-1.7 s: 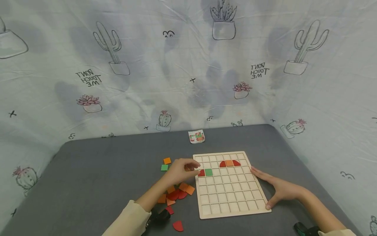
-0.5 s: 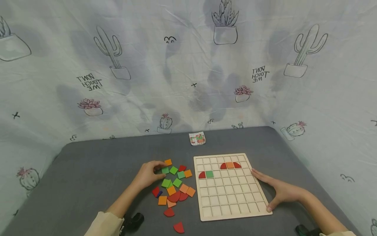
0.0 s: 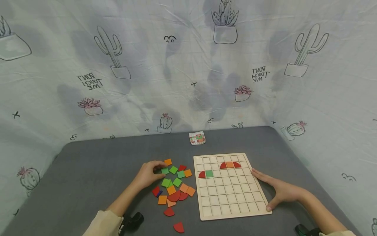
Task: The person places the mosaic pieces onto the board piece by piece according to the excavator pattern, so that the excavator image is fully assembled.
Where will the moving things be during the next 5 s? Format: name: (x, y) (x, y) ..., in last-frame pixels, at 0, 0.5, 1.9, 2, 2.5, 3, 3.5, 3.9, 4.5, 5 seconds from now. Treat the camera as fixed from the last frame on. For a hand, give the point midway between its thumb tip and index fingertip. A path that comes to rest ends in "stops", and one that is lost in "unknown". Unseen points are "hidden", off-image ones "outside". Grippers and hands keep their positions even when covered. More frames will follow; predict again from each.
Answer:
mint green square tile: (165, 170) (164, 172) (200, 183) (200, 183) stops
left hand: (165, 173) (164, 174) (201, 185) (202, 185) (203, 183) (203, 183) (182, 177) (168, 190) (165, 202) (163, 202)

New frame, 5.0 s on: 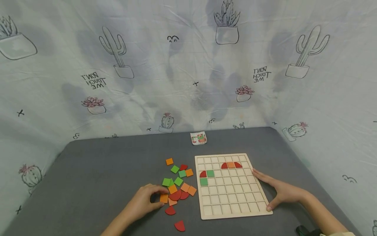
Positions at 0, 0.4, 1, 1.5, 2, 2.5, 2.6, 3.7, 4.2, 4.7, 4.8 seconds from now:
orange square tile: (164, 199) (164, 197) (182, 191) (200, 187) (204, 189) stops
left hand: (165, 201) (165, 199) (184, 193) (201, 190) (205, 191) (206, 192) (206, 192) (183, 167) (185, 166) (188, 167) (189, 168)

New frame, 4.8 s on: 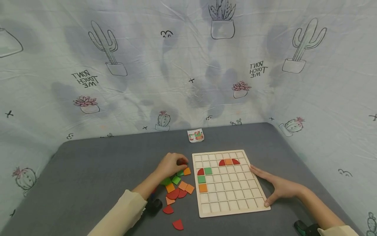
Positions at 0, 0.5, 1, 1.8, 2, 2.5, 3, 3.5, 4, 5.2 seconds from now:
red quarter-circle tile: (183, 163) (183, 162) (182, 162) (181, 162) (182, 161) (195, 179) (202, 194) (205, 197) stops
left hand: (186, 166) (186, 166) (185, 167) (184, 166) (184, 165) (198, 183) (207, 199) (207, 200) (205, 201) (155, 187)

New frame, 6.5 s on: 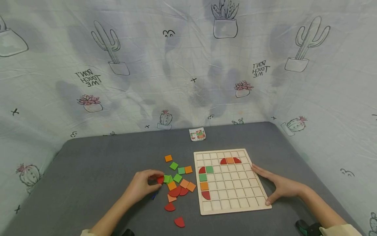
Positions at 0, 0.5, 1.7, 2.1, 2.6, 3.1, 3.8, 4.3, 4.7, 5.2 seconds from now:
red quarter-circle tile: (160, 180) (192, 185) (212, 194) stops
lime green square tile: (167, 178) (167, 178) (167, 178) (167, 178) (167, 178) (167, 178) (166, 178) (166, 178) (167, 176) (189, 167)
left hand: (161, 183) (192, 186) (216, 197) (216, 198) (214, 199) (192, 181) (166, 180) (166, 180) (167, 178) (190, 169)

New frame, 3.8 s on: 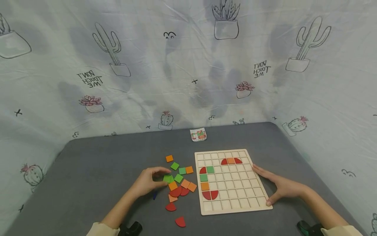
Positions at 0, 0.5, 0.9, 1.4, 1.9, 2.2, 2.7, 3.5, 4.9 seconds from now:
lime green square tile: (167, 178) (167, 178) (168, 176) (190, 168) (218, 165) (223, 167) stops
left hand: (167, 180) (167, 180) (168, 179) (190, 169) (218, 167) (226, 169) (227, 169) (209, 164) (190, 170)

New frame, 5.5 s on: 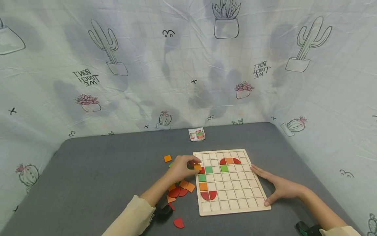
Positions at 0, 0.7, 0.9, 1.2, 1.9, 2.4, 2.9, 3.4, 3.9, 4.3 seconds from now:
orange square tile: (197, 167) (215, 170) stops
left hand: (199, 169) (217, 172) (218, 172) (219, 172) (218, 172) (193, 168) (180, 172) stops

